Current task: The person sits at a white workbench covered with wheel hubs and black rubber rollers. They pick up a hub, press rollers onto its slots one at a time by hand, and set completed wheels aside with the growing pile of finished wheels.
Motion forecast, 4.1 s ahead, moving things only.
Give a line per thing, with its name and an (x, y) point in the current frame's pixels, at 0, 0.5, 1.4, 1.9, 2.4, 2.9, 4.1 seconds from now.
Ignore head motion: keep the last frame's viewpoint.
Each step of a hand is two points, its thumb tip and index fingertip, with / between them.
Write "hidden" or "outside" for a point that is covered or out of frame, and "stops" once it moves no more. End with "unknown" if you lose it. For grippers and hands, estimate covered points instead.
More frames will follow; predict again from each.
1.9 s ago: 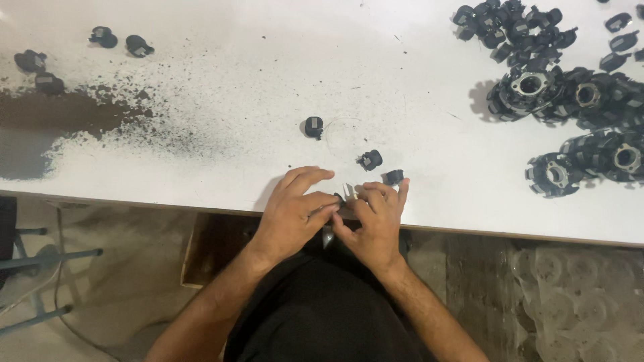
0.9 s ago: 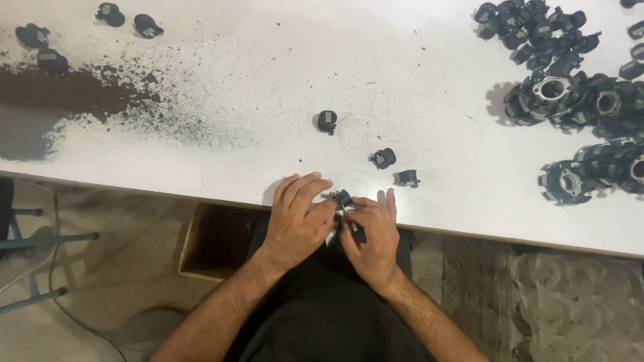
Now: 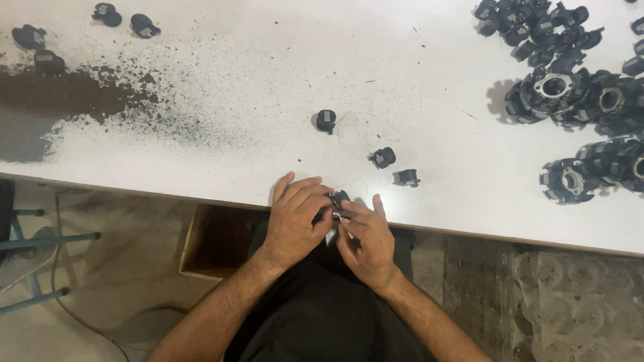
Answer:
small blade with taped handle: (343, 221) (343, 211) (353, 186) (351, 188) (347, 222) (343, 216) (362, 188)
small black roller: (339, 201) (340, 199) (338, 202) (340, 204) (339, 206) (340, 207) (393, 172)
small black roller: (326, 120) (326, 120) (326, 120) (326, 120) (326, 120) (326, 120) (347, 197)
left hand: (328, 210)/(329, 203) (328, 210)/(330, 202) (324, 209)/(322, 202) (329, 207)/(329, 200) (326, 215)/(320, 210) (330, 217)/(325, 215) (345, 209)/(349, 198)
right hand: (340, 225)/(346, 224) (344, 220)/(344, 215) (337, 214)/(348, 197) (338, 217)/(347, 197) (346, 227)/(350, 221) (340, 227)/(345, 222) (347, 211)/(359, 199)

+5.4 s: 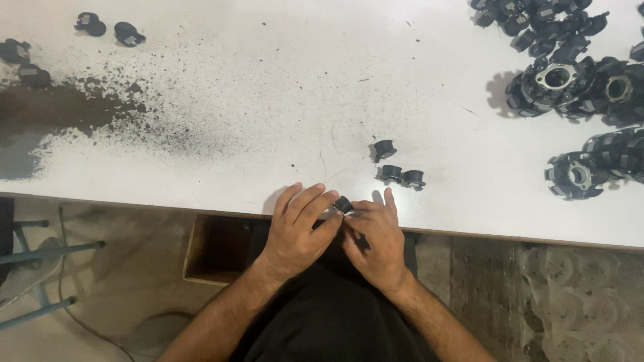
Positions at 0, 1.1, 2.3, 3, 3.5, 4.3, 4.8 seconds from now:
small blade with taped handle: (349, 217) (343, 218) (356, 190) (358, 190) (350, 231) (473, 195) (401, 163)
small black roller: (383, 150) (383, 150) (383, 150) (383, 150) (383, 150) (404, 123) hidden
left hand: (338, 220)/(337, 214) (331, 217)/(331, 209) (328, 222)/(328, 212) (325, 216)/(318, 214) (330, 219)/(324, 219) (441, 168)/(449, 136) (294, 252)/(305, 213)
right hand: (345, 229)/(348, 222) (345, 224)/(344, 224) (340, 221)/(350, 202) (346, 223)/(353, 206) (346, 234)/(351, 226) (469, 203)/(496, 195) (405, 166)/(404, 152)

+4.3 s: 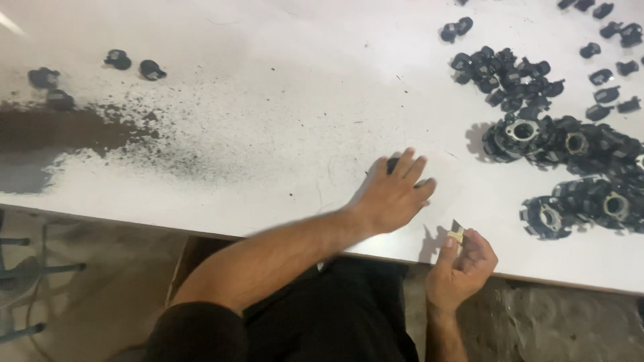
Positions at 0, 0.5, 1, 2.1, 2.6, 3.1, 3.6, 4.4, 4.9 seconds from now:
small blade with taped handle: (456, 232) (391, 199) (358, 240) (417, 232) (358, 222) (369, 232) (381, 225) (352, 253) (354, 255)
small black roller: (59, 101) (59, 101) hidden (336, 217) (343, 240) (350, 247) (347, 234) stops
small black roller: (118, 59) (118, 59) hidden (322, 172) stops
small black roller: (151, 70) (151, 70) (148, 67) (334, 187) stops
left hand: (427, 206)/(434, 178) (287, 279)/(299, 243) (159, 50)/(155, 41) (320, 225)/(330, 212) (326, 251)/(339, 219) (346, 272)/(343, 251) (340, 242)/(336, 235) stops
right hand: (452, 240)/(476, 233) (394, 203)/(394, 190) (357, 240)/(355, 240) (412, 243)/(417, 237) (340, 252)/(349, 230) (343, 256)/(357, 237) (359, 251)/(369, 231) (349, 257)/(355, 249) (348, 258)/(354, 251)

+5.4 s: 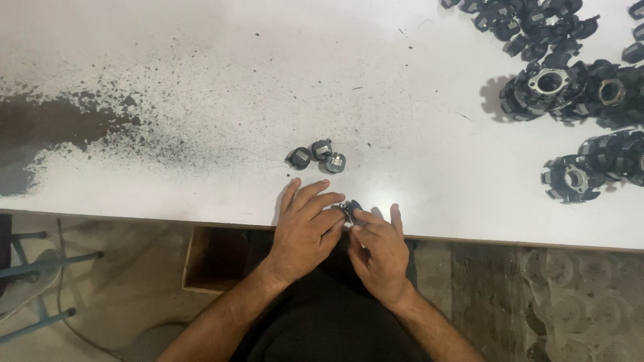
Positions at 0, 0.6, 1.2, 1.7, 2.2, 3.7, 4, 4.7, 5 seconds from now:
small blade with taped handle: (351, 227) (371, 189) (368, 198) (366, 200) (358, 237) (358, 201) (360, 205) (346, 229) (347, 229)
small black roller: (350, 211) (353, 207) (352, 214) (352, 219) (354, 220) (393, 190) stops
small black roller: (300, 158) (300, 158) (300, 158) (300, 158) (300, 158) (341, 220) (348, 217) (340, 217) (340, 215)
left hand: (341, 223)/(342, 217) (340, 220)/(351, 186) (332, 219)/(336, 211) (339, 218)/(338, 210) (343, 225)/(334, 222) (339, 236)/(346, 203) (334, 229)/(341, 215) (333, 229)/(331, 224) (331, 228)/(328, 227)
right hand: (354, 235)/(356, 232) (356, 225)/(364, 201) (349, 228)/(359, 210) (352, 232)/(359, 210) (356, 242)/(363, 233) (343, 231)/(352, 206) (343, 230)/(356, 212) (346, 237)/(348, 231) (345, 238)/(348, 230)

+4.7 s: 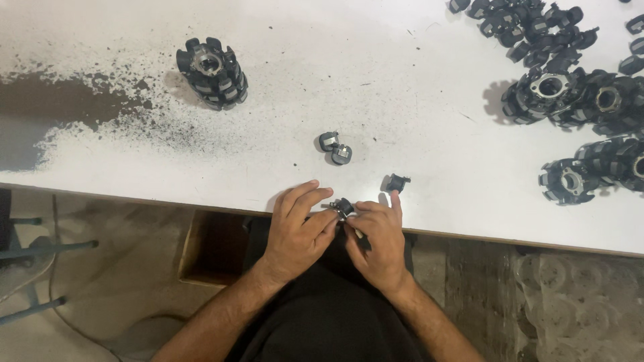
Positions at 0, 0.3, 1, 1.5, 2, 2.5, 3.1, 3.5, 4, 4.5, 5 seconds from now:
small blade with taped handle: (349, 220) (349, 220) (346, 225) (341, 219) (352, 190) (354, 196) (355, 197) (358, 199) (354, 229) (357, 222) (369, 207)
small black roller: (343, 208) (343, 207) (339, 209) (336, 207) (338, 205) (341, 209) (344, 211) (346, 214) (351, 215) (356, 213) (385, 179)
small black roller: (341, 154) (341, 154) (341, 154) (341, 154) (341, 154) (341, 154) (341, 154) (341, 154) (341, 154) (341, 154) (339, 170)
left hand: (336, 219)/(335, 214) (334, 219)/(332, 217) (330, 221)/(330, 216) (328, 221)/(330, 213) (323, 210)/(324, 192) (330, 222)/(331, 212) (328, 228)/(332, 213) (328, 215)/(325, 210) (342, 222)/(333, 220) (350, 219)/(342, 216) (351, 178)/(335, 156)
right hand: (348, 228)/(351, 222) (347, 229)/(351, 221) (344, 233)/(348, 230) (344, 230)/(342, 225) (338, 223)/(349, 197) (340, 223)/(348, 203) (341, 227)/(350, 205) (346, 229)/(352, 205) (352, 237)/(358, 230) (361, 228)/(362, 223) (369, 226)/(363, 214)

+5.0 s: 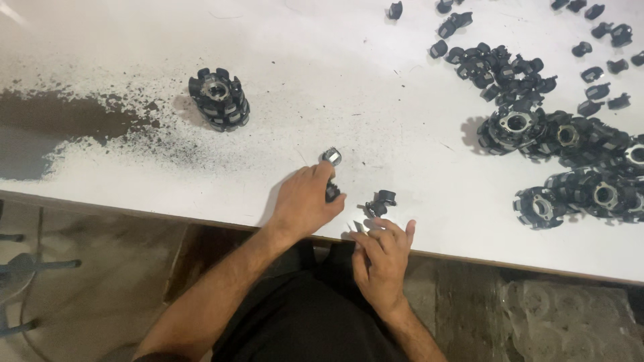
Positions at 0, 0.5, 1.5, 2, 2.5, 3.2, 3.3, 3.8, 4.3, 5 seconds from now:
small blade with taped handle: (358, 227) (352, 214) (346, 253) (342, 248) (340, 246) (336, 243) (336, 243) (356, 232) (345, 211) (338, 222)
small black roller: (331, 191) (334, 233) (337, 232) (335, 230) (336, 230) (333, 228) (333, 228) (333, 225) (335, 226) (328, 237)
left hand: (342, 199)/(328, 179) (341, 246)/(333, 224) (328, 241)/(327, 234) (326, 241)/(326, 234) (330, 242)/(328, 235) (322, 238)/(324, 231) (321, 239)/(325, 232) (313, 227)/(311, 207) (326, 229)/(327, 222) (326, 232)/(327, 223)
right hand: (358, 245)/(352, 233) (336, 247)/(342, 222) (340, 255)/(349, 248) (337, 251)/(342, 244) (334, 252)/(339, 247) (334, 250)/(337, 249) (334, 249)/(337, 247) (354, 243)/(346, 235) (332, 239)/(339, 218) (330, 253)/(334, 230)

